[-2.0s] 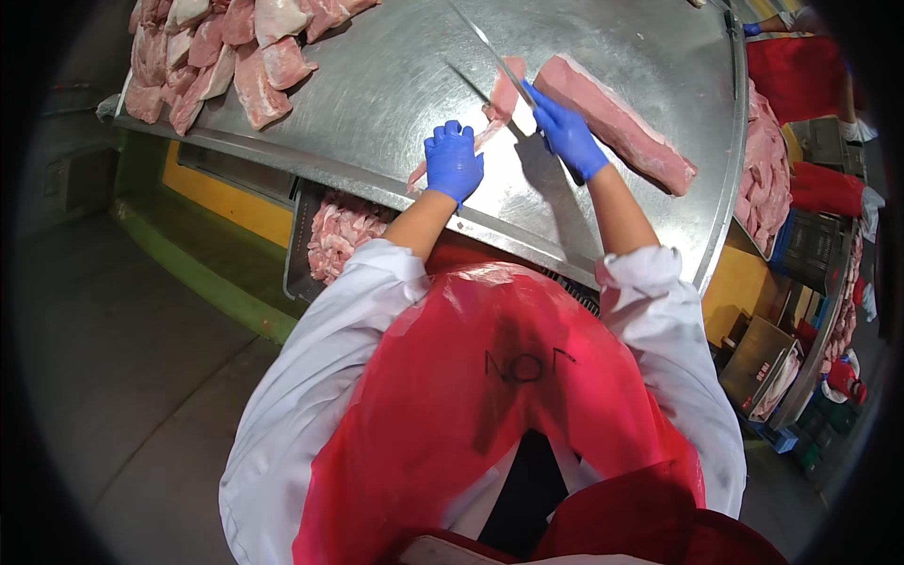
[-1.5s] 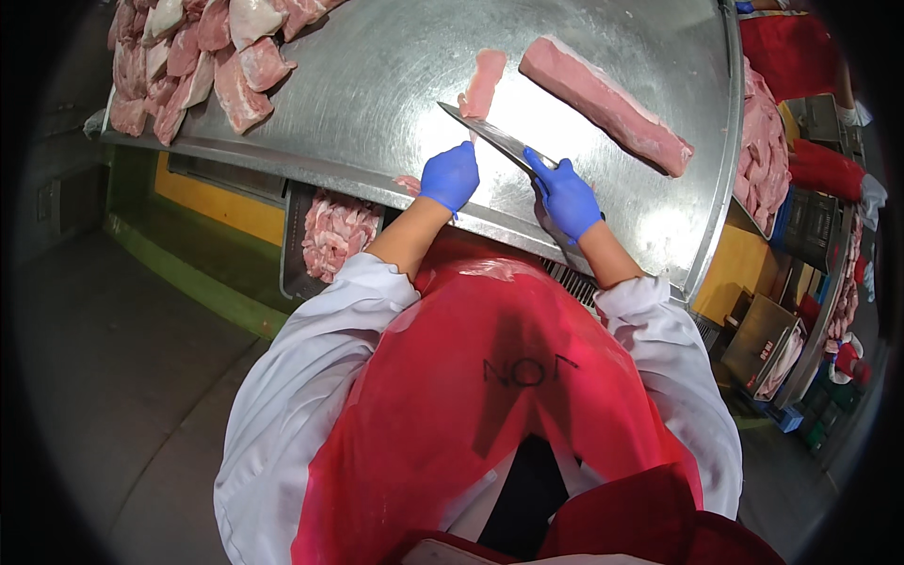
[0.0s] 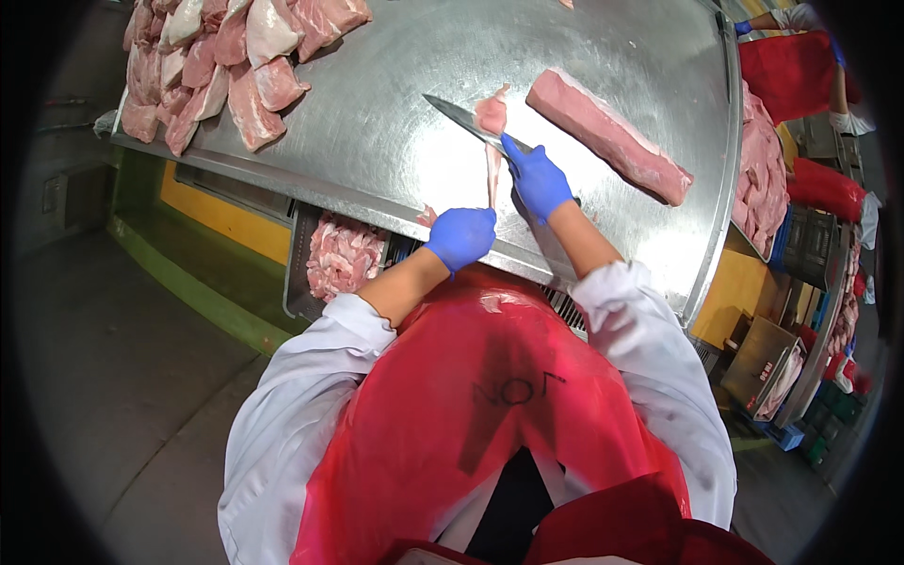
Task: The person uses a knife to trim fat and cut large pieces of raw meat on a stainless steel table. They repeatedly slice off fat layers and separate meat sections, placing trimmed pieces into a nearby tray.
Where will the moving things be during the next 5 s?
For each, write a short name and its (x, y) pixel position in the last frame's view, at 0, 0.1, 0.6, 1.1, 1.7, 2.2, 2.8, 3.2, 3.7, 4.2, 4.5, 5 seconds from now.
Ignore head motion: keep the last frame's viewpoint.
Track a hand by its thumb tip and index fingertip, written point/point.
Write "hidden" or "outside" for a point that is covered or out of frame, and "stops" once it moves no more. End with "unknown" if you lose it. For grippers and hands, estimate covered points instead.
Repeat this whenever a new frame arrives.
large black-handled knife: (487, 133) (482, 116) (542, 144) (623, 182) (655, 267) (691, 300) (738, 365) (681, 359) (634, 225) (605, 199) (629, 233) (680, 288)
thin strip of meat trimming: (493, 141) (494, 137) (468, 138) (404, 108) (520, 206) (521, 181) (718, 258) (614, 188) (315, 207) hidden hidden hidden
ragged scrap of fat: hidden hidden hidden (579, 131) (620, 209) (651, 272) (755, 260) hidden hidden hidden hidden hidden
left hand: (485, 230)/(482, 224) (481, 227)/(479, 220) (384, 177)/(378, 174) (377, 71)/(394, 80) (509, 199)/(527, 182) (543, 165)/(543, 165) (800, 281)/(806, 262) (598, 208)/(611, 204) (375, 251)/(372, 241) (290, 336)/(233, 298) (215, 258)/(217, 209) (596, 101)/(608, 61)
right hand: (515, 166)/(506, 139) (508, 146)/(497, 121) (569, 166)/(558, 141) (637, 223)/(638, 196) (659, 304)/(658, 283) (699, 331)/(700, 307) (732, 401)/(740, 379) (681, 402)/(692, 379) (658, 266)/(655, 240) (632, 237)/(624, 209) (644, 274)/(646, 244) (664, 312)/(664, 310)

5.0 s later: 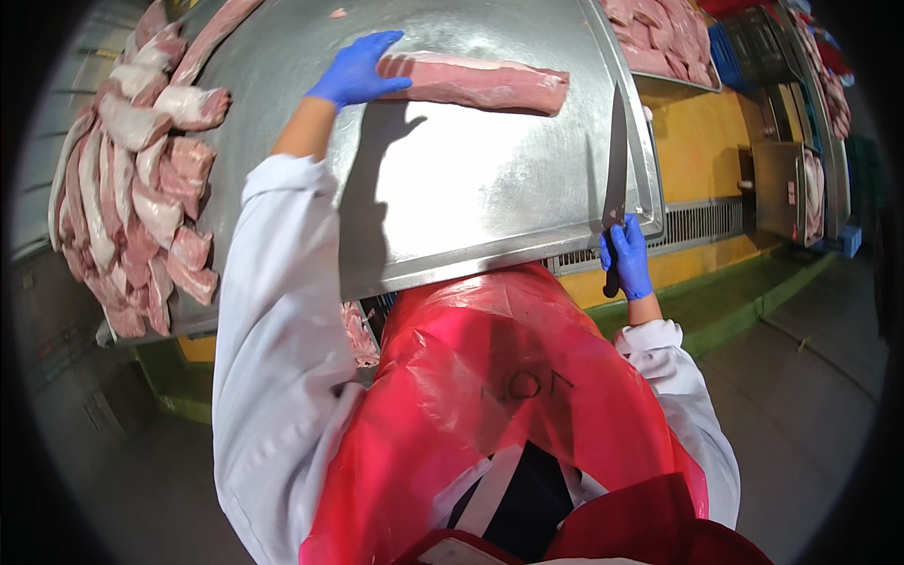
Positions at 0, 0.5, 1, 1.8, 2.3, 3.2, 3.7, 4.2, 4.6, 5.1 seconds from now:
large black-handled knife: (616, 191) (567, 94) (577, 106) (631, 149) (521, 83) (515, 119) (516, 148) (499, 138) (503, 153) (499, 133)
long pink pork loin: (469, 82) (458, 138) (478, 150) (478, 157) (457, 145) (452, 151) (444, 159) (449, 153) (457, 159) (447, 164)
long strip of fat: hidden hidden hidden hidden hidden hidden (464, 73) (474, 75) (476, 85) (441, 134)
left hand: (399, 86)/(388, 40) (434, 189)/(409, 136) (448, 202)/(415, 159) (518, 110)/(484, 89) (488, 72)/(477, 81) (497, 54)/(486, 59) (465, 50)/(462, 54) (470, 47)/(468, 49) (468, 39)/(462, 49) (439, 141)/(433, 128)
right hand: (611, 226)/(611, 223) (569, 107)/(574, 69) (598, 127)/(576, 90) (631, 170)/(636, 127) (526, 96)/(526, 61) (521, 123)/(505, 90) (528, 155)/(511, 117) (508, 150)/(493, 112) (516, 171)/(500, 131) (504, 146)/(498, 104)

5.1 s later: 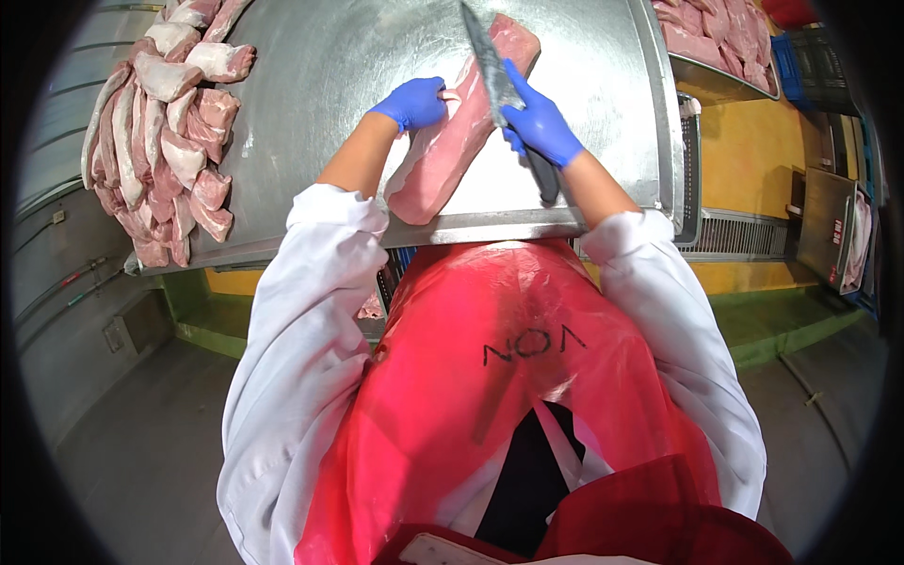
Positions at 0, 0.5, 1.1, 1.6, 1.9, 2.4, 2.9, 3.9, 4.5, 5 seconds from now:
large black-handled knife: (504, 99) (476, 119) (486, 181) (453, 164) (459, 192) (420, 172) (352, 213) (647, 176) (629, 146) (632, 134)
long pink pork loin: (460, 127) (459, 125) (460, 123) (448, 132) (424, 149) (354, 191) (321, 246) (475, 90) (487, 95) (456, 101)
long strip of fat: (449, 96) (461, 96) (429, 123) (417, 142) (396, 158) (336, 178) (255, 147) hidden hidden hidden
left hand: (445, 103)/(443, 90) (450, 78)/(445, 78) (425, 85)/(421, 86) (423, 98)/(416, 100) (403, 107)/(400, 105) (330, 103)/(334, 98) outside (505, 25)/(490, 15) (517, 58)/(506, 53) (490, 36)/(473, 31)
right hand: (507, 113)/(507, 68) (487, 121)/(474, 81) (492, 186)/(472, 139) (456, 170)/(448, 132) (462, 199)/(452, 156) (432, 191)/(428, 144) (384, 228)/(356, 187) (636, 209)/(652, 169) (626, 181)/(641, 140) (628, 167)/(639, 128)

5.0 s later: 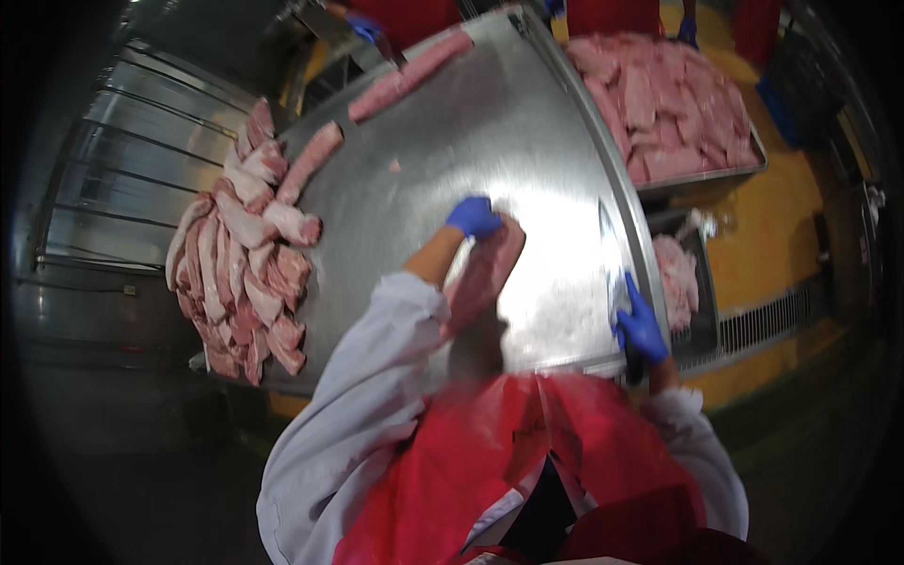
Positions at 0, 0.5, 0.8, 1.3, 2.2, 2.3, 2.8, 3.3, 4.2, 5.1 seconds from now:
large black-handled knife: (619, 282) (524, 218) (526, 268) (520, 269) (497, 240) (506, 276) (512, 308) (483, 298) (497, 238) (500, 326)
long pink pork loin: (480, 275) (475, 278) (475, 282) (475, 285) (462, 294) (465, 295) (464, 295) (459, 297) (494, 277) (473, 293)
thin strip of membrane: hidden hidden hidden hidden (479, 237) (479, 240) (467, 247) (459, 263) (456, 281) (444, 302)
left hand: (496, 219)/(484, 214) (487, 215)/(479, 217) (491, 215)/(481, 216) (495, 219)/(488, 223) (472, 236)/(474, 226) (468, 234)/(471, 224) (462, 230)/(463, 220) (454, 231)/(455, 222) (453, 290)/(452, 280) (441, 271)/(444, 269)
right hand: (617, 314)/(625, 275) (526, 237)/(533, 197) (531, 277)/(520, 239) (527, 279)/(516, 242) (504, 258)/(500, 222) (513, 284)/(502, 250) (513, 313)/(503, 278) (490, 308)/(481, 274) (518, 255)/(495, 226) (508, 333)/(489, 301)

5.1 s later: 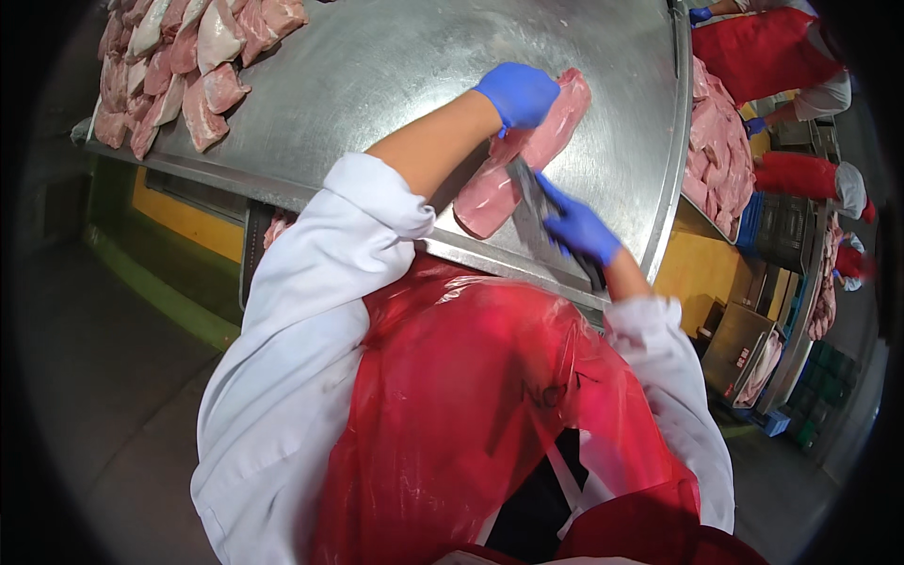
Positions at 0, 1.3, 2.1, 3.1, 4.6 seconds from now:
large black-handled knife: (540, 205) (583, 196) (630, 223) (594, 140) (582, 115)
left hand: (538, 115)/(534, 114) (433, 102)/(436, 84) (563, 90)/(550, 86) (556, 75)/(542, 68) (598, 102)/(590, 96)
right hand: (549, 217)/(540, 173) (586, 226)/(604, 192) (621, 241)/(644, 215) (590, 151)/(610, 126) (575, 130)/(583, 107)

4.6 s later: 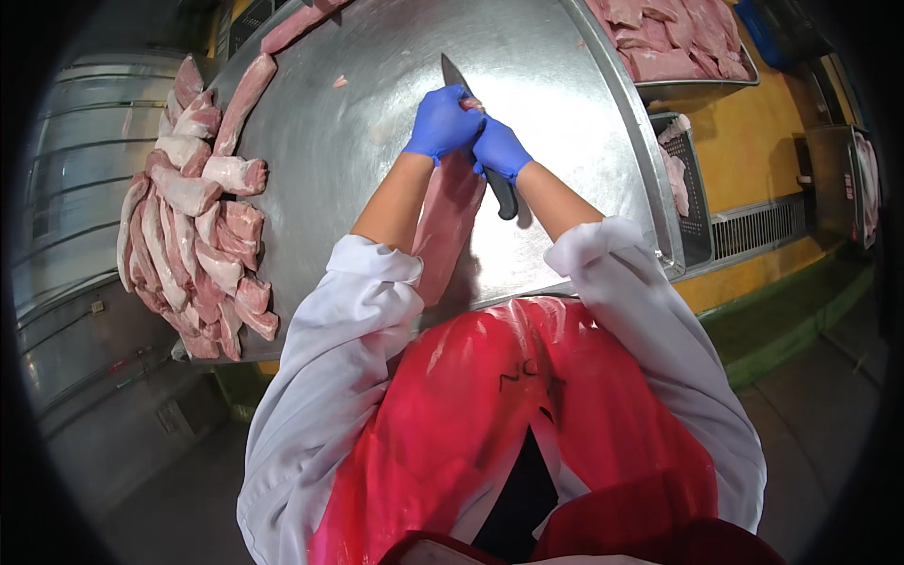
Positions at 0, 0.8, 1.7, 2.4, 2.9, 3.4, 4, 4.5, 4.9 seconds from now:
large black-handled knife: (477, 130) (429, 249) (432, 187) (592, 267) (651, 268) (668, 261) (640, 240) (504, 193) (448, 219)
pink flap of trimming: (472, 105) (414, 113) hidden hidden hidden hidden hidden hidden hidden
half of trimmed pork loin: hidden hidden hidden (390, 212) outside hidden hidden hidden hidden
half of trimmed pork loin: hidden hidden hidden (472, 172) (472, 172) (464, 200) hidden hidden hidden
left hand: (476, 108)/(468, 106) (366, 102)/(368, 81) (436, 288)/(417, 263) (391, 221)/(376, 192) (551, 45)/(499, 11) (466, 191)/(451, 168) (549, 98)/(526, 55) (288, 237)/(273, 234) (182, 277)/(169, 288)
right hand: (478, 153)/(476, 118) (443, 261)/(422, 232) (468, 211)/(440, 179) (597, 299)/(603, 252) (647, 302)/(669, 262) (660, 301)/(683, 260) (642, 278)/(655, 235) (527, 220)/(514, 175) (463, 244)/(454, 201)

